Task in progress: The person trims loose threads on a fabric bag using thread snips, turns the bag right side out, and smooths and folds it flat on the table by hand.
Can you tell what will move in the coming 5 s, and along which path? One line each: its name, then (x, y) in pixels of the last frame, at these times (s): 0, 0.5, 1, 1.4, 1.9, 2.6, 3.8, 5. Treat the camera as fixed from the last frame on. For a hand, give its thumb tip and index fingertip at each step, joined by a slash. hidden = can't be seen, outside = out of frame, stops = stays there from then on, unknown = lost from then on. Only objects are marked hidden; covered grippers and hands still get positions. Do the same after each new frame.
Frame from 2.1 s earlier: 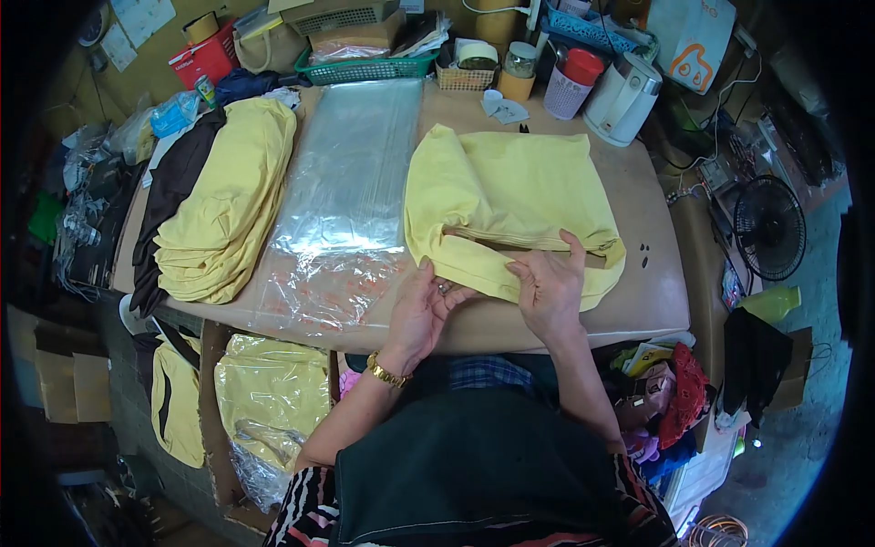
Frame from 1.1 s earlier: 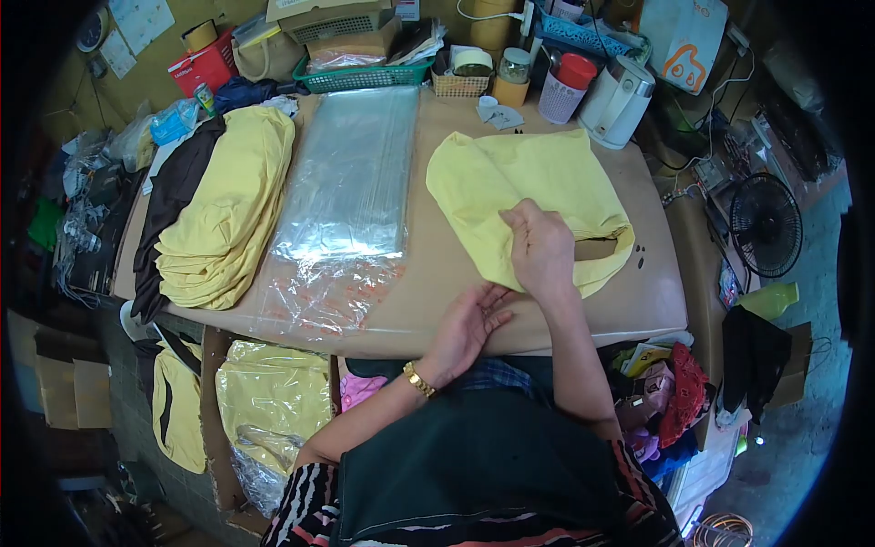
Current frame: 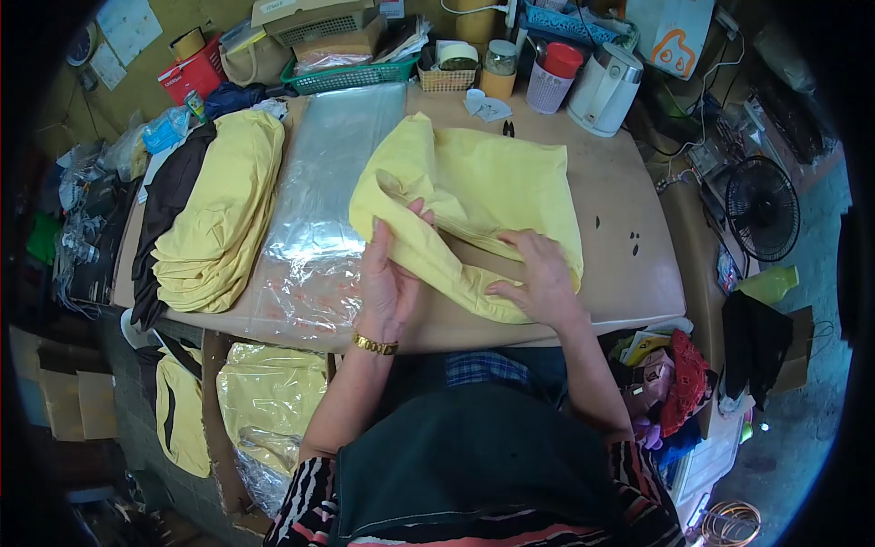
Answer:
yellow fabric shoulder bag: (476, 202) (483, 196) (499, 195) (502, 196) (514, 192) (514, 188) (465, 196) (483, 189)
left hand: (371, 221)/(394, 201) (415, 237)/(423, 212) (472, 263)/(463, 241) (410, 240)/(419, 230) (458, 253)/(463, 237) (461, 260)/(478, 252) (482, 271)/(479, 257) (461, 259)/(459, 254)
right hand: (487, 284)/(508, 241) (531, 262)/(545, 255) (504, 261)/(511, 257) (527, 255)/(528, 258) (492, 252)/(503, 255) (482, 218)/(487, 222) (494, 263)/(507, 252) (512, 232)/(514, 233)

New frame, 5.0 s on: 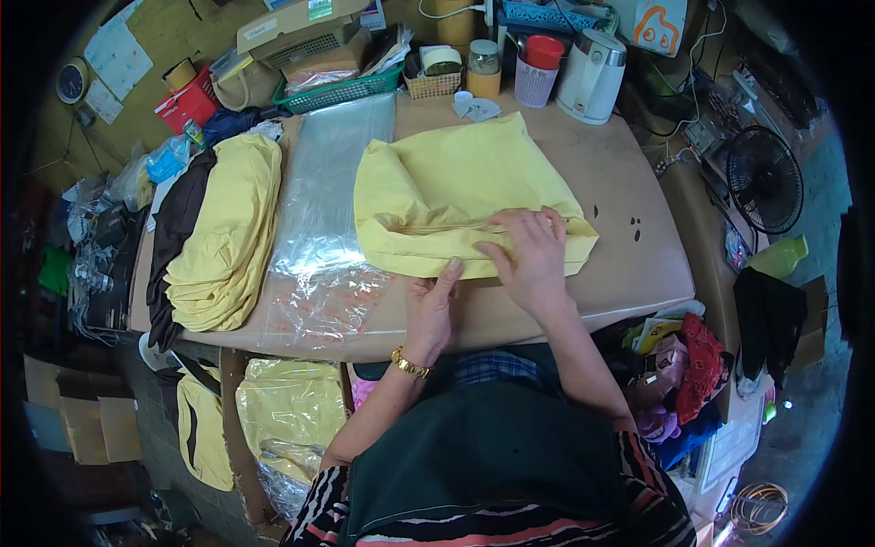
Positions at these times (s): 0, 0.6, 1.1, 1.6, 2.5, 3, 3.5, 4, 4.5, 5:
left hand: (454, 260)/(453, 256) (439, 257)/(433, 243) (476, 276)/(480, 275) (482, 326)/(480, 345) (543, 254)/(528, 256) (530, 260)/(529, 242) (518, 242)/(512, 238) (524, 239)/(512, 231) stops
right hand: (501, 229)/(503, 230) (480, 238)/(501, 233) (482, 244)/(497, 248) (451, 285)/(469, 278) (561, 253)/(541, 247) (524, 266)/(509, 265) (526, 265)/(508, 271) (531, 261)/(521, 262) (535, 256)/(526, 263) (537, 257)/(529, 269)

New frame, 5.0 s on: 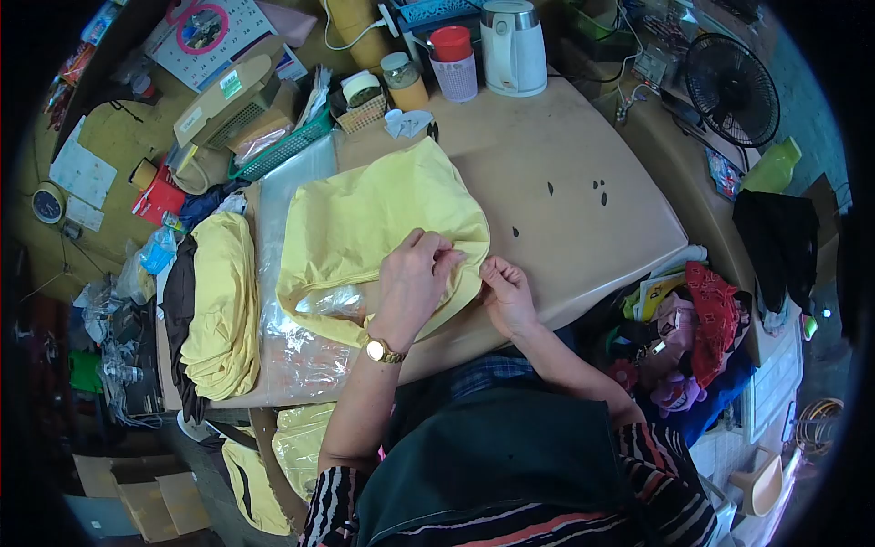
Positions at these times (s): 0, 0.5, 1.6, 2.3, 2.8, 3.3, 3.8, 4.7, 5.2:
yellow fabric shoulder bag: (380, 228) (381, 226) (388, 224) (387, 234) (415, 244) (429, 240) (427, 230) (405, 215) (406, 217)
left hand: (458, 250)/(442, 250) (453, 237)/(446, 238) (422, 308)/(405, 317) (478, 286)/(459, 291) (389, 353)/(371, 350) (389, 322)/(374, 337) (399, 318)/(390, 312) (417, 296)/(430, 296) (434, 304)/(438, 292)
right hand: (484, 261)/(479, 276) (488, 248)/(475, 252) (475, 235)/(475, 229) (445, 268)/(464, 266) (511, 225)/(529, 232) (528, 220)/(543, 229) (435, 298)/(443, 282) (439, 242)/(450, 239) (433, 266)/(440, 268)

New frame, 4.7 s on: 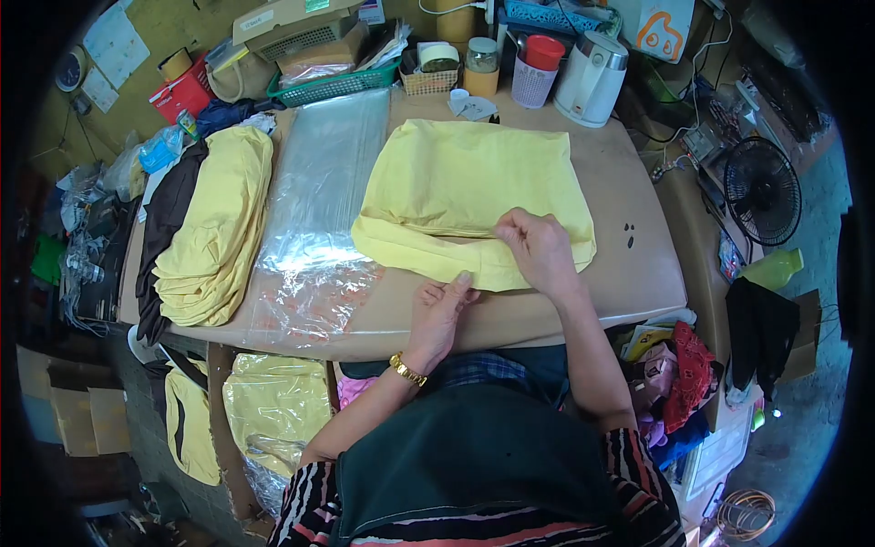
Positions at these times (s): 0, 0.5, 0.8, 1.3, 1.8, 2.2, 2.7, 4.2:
yellow fabric shoulder bag: (473, 191) (477, 194) (489, 193) (493, 198) (470, 220) (489, 240) (493, 254) (474, 254)
left hand: (459, 274)/(469, 278) (474, 287)/(479, 277) (400, 257)/(408, 245) (387, 259)/(407, 246) (335, 283)/(346, 272) (355, 333)/(366, 354) (404, 186)/(400, 184) (388, 196)/(382, 197)
right hand: (497, 229)/(507, 230) (489, 250)/(496, 254) (510, 250)/(526, 249) (496, 282)/(507, 279) (583, 283)/(585, 277) (631, 280)/(621, 282) (574, 164)/(568, 170) (575, 202)/(579, 200)

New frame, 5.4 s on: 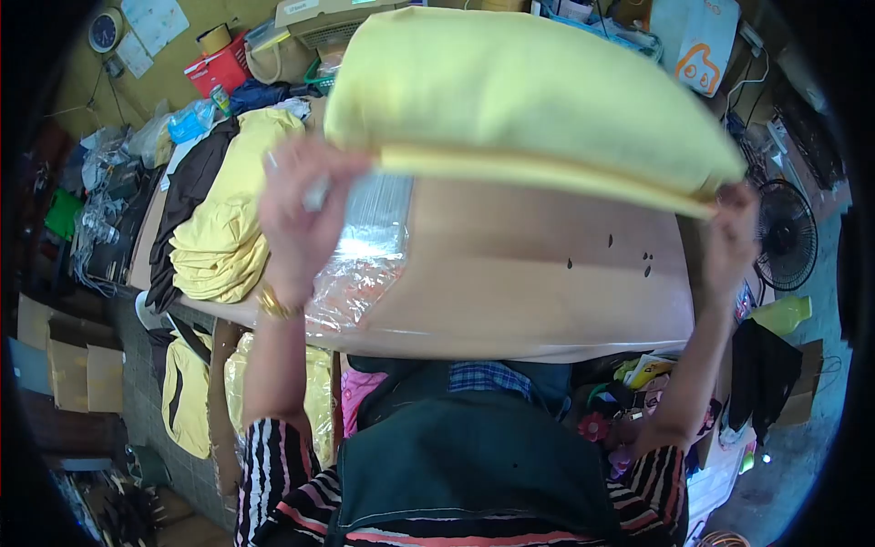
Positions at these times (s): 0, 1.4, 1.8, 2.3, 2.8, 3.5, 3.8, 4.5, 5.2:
yellow fabric shoulder bag: (520, 103) (504, 251) (521, 245) (510, 235) (499, 247) (506, 247) (507, 245) (501, 259) (507, 254)
left hand: (351, 169)/(359, 161) (400, 238)/(397, 240) (445, 247)/(434, 242) (440, 279)/(442, 283) (418, 286)/(423, 292) (463, 300)/(457, 292) (453, 290)/(452, 290) (403, 269)/(400, 261) (391, 234)/(386, 249)
right hand: (713, 209)/(709, 199) (615, 264)/(609, 269) (470, 260)/(476, 248) (449, 230)/(466, 224) (459, 203)/(470, 215) (443, 203)/(460, 212) (448, 199)/(463, 208) (419, 252)/(428, 250) (599, 254)/(600, 264)

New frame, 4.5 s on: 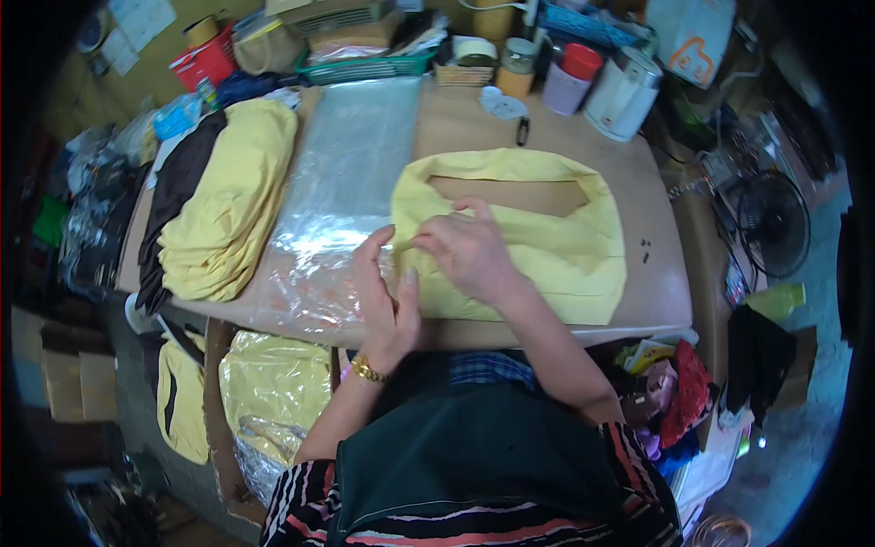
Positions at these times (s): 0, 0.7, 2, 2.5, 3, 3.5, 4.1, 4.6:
yellow fabric shoulder bag: (511, 246) (512, 242) (564, 244) (555, 254) (534, 246) (514, 235) (514, 233) (510, 259)
left hand: (412, 259)/(407, 250) (392, 223)/(387, 239) (618, 269)/(612, 264) (488, 284)/(494, 259) (402, 272)/(410, 274) (411, 275)/(419, 272) (496, 263)/(482, 213) (497, 280)/(475, 234)
right hand: (425, 241)/(435, 239) (602, 241)/(602, 251) (594, 326)/(610, 302) (618, 293)/(625, 287) (616, 296)/(613, 290) (553, 262)/(567, 229) (547, 274)/(570, 229) (539, 293)/(562, 252)

